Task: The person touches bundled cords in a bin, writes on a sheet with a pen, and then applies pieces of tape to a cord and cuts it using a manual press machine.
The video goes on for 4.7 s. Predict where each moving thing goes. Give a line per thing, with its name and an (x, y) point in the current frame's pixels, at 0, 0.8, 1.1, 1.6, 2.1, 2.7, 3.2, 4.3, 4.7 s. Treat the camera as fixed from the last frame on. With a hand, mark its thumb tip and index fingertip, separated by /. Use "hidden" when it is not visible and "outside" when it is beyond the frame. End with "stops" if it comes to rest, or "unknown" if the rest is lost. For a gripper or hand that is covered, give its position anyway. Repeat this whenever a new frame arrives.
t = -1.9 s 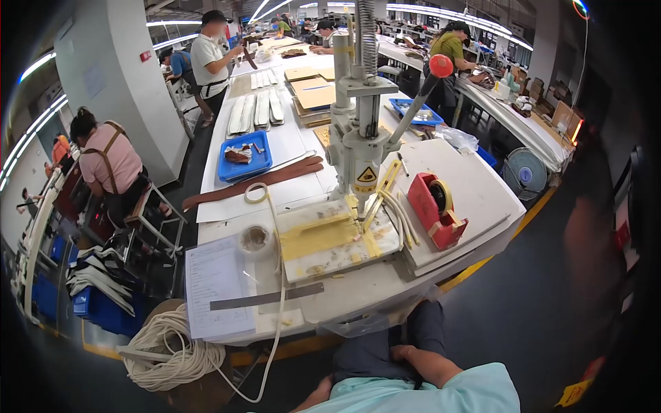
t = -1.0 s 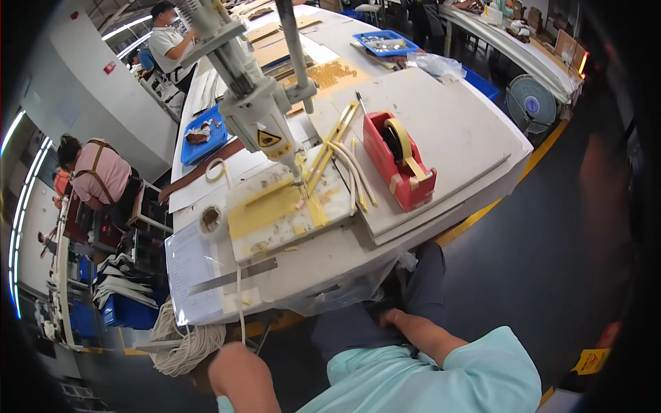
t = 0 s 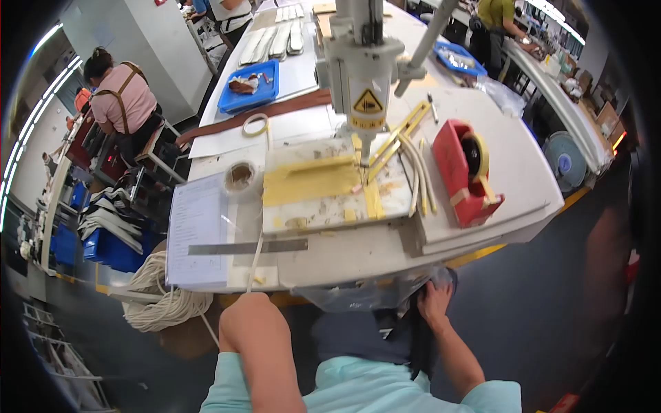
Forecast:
left hand: outside (395, 263)/(361, 281) (329, 277)/(315, 293) (305, 289)/(301, 304) (392, 317)/(366, 321) (449, 323)/(454, 320) (424, 320)/(447, 313) (425, 347)/(448, 341) (420, 350)/(440, 344)
right hand: (411, 301)/(415, 285) (426, 282)/(443, 268) (429, 275)/(443, 269) (426, 279)/(437, 268) (423, 280)/(436, 266) (423, 280)/(441, 266) (427, 279)/(442, 268) (430, 277)/(442, 267) (433, 277)/(441, 268)

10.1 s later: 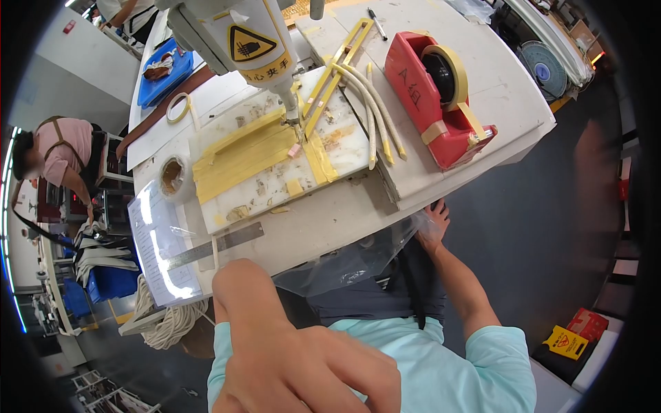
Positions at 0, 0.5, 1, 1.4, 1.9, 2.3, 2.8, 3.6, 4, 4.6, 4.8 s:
left hand: outside outside outside outside outside (397, 365)/(354, 381) (349, 365)/(283, 385) (231, 407)/(198, 382) (306, 255)/(256, 297) (425, 257)/(401, 285) (428, 307)/(413, 313)
right hand: (416, 218)/(429, 198) (416, 219)/(428, 198) (416, 217)/(428, 198) (415, 218)/(428, 198) (416, 220)/(429, 199) (414, 217)/(428, 199) (413, 220)/(425, 202) (395, 219)/(398, 205) (366, 198)/(368, 183) (358, 188)/(357, 176) (309, 220)/(303, 211)

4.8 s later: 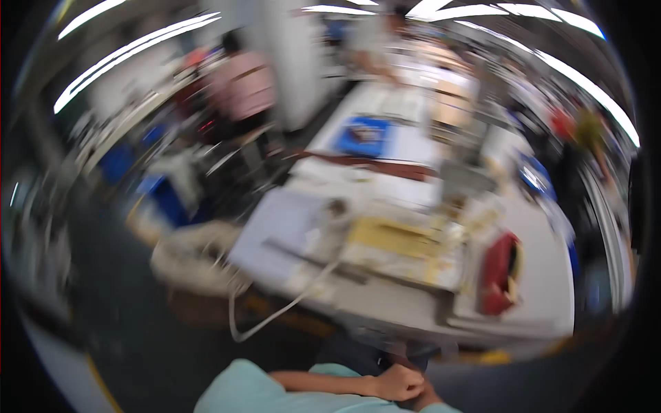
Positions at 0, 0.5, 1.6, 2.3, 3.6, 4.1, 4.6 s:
left hand: (423, 389)/(410, 389) outside outside unknown
right hand: (371, 307)/(371, 299) (354, 341)/(355, 336) (395, 360)/(396, 356) (448, 398)/(443, 395) (572, 325)/(569, 321) (565, 309)/(562, 307) (565, 303)/(562, 305)

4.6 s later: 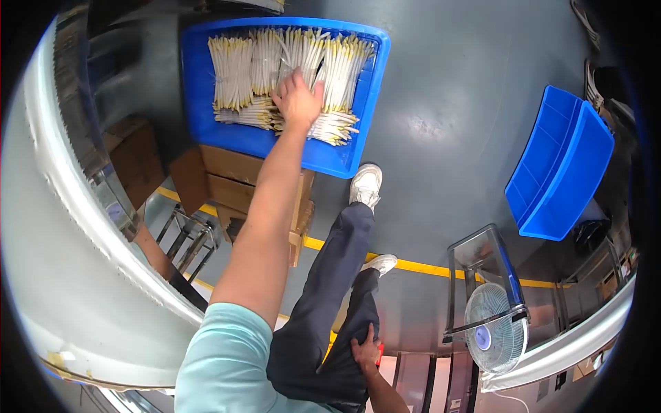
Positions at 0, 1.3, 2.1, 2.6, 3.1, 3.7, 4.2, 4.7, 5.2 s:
left hand: (316, 80)/(298, 71) (242, 107)/(240, 91) (370, 351)/(373, 343) (294, 365)/(294, 357) (265, 359)/(267, 355) (219, 364)/(226, 364) (188, 338)/(192, 336) (157, 343)/(157, 337) (174, 325)/(175, 324)
right hand: (351, 341)/(374, 324) (347, 334)/(366, 322) (346, 361)/(353, 349) (396, 363)/(400, 358) (305, 373)/(305, 369) (237, 381)/(243, 377) (97, 317)/(89, 308) (91, 314)/(91, 314) (80, 314)/(85, 307)

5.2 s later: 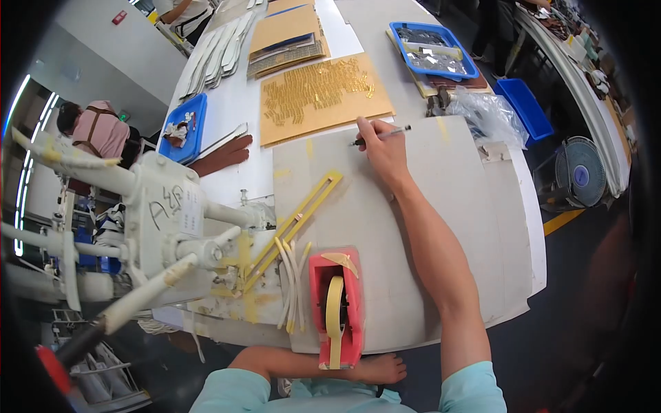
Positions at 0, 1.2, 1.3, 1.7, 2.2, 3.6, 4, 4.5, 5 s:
pen with black cap: (380, 135) (368, 140) (368, 141) (369, 140) (368, 141) (369, 140) (368, 141) (373, 140) (396, 174)
left hand: (392, 378)/(394, 373) (403, 380)/(417, 372) (398, 376)/(408, 375) (396, 374)/(401, 373) (397, 373)/(402, 372) (396, 373)/(400, 371) (396, 373)/(411, 370) (396, 372)/(402, 371) (387, 379)/(395, 379)
right hand: (358, 121)/(359, 136) (353, 133)/(358, 145) (353, 133)/(358, 145) (355, 133)/(359, 145) (353, 134)/(358, 146) (353, 134)/(359, 146) (354, 134)/(359, 146) (358, 131)/(361, 145) (380, 157)/(383, 147)

